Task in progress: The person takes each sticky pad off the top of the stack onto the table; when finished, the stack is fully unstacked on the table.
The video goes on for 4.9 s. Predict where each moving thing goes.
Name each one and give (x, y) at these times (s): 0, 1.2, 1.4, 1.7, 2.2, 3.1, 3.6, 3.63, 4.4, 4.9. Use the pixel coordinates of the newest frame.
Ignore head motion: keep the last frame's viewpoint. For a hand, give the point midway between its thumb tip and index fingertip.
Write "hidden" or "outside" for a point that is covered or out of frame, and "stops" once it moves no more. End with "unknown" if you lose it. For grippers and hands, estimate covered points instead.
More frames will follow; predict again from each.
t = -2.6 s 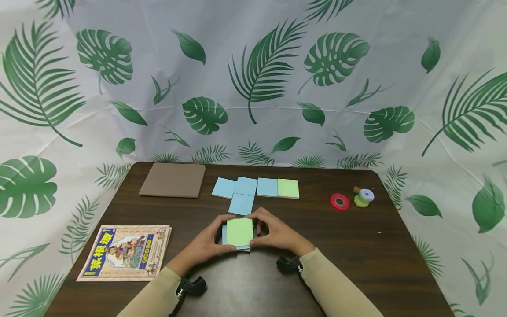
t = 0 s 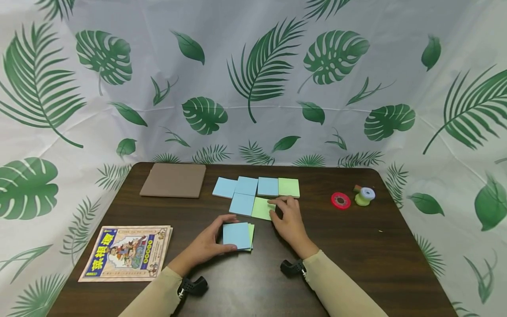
blue sticky pad: (235, 235) (235, 235) (235, 235) (237, 234) (239, 234) (254, 225) (276, 214) (277, 213) (292, 207) (289, 207)
right hand: (271, 206) (247, 229) (246, 233) (246, 234) (248, 234) (263, 220) (284, 206) (285, 206) (296, 202) (294, 203)

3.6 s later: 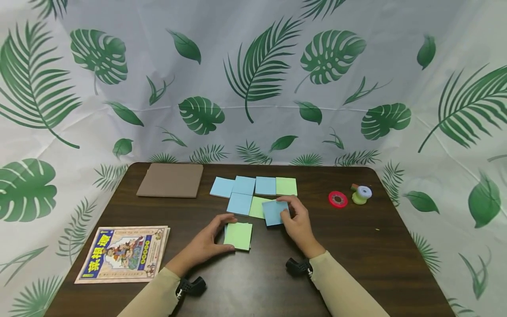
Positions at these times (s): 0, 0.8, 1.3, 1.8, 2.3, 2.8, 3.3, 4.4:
blue sticky pad: (275, 213) (289, 206) stops
right hand: (283, 205) (294, 201) (292, 203) (292, 199) (279, 203) (256, 219) (248, 234) (256, 231)

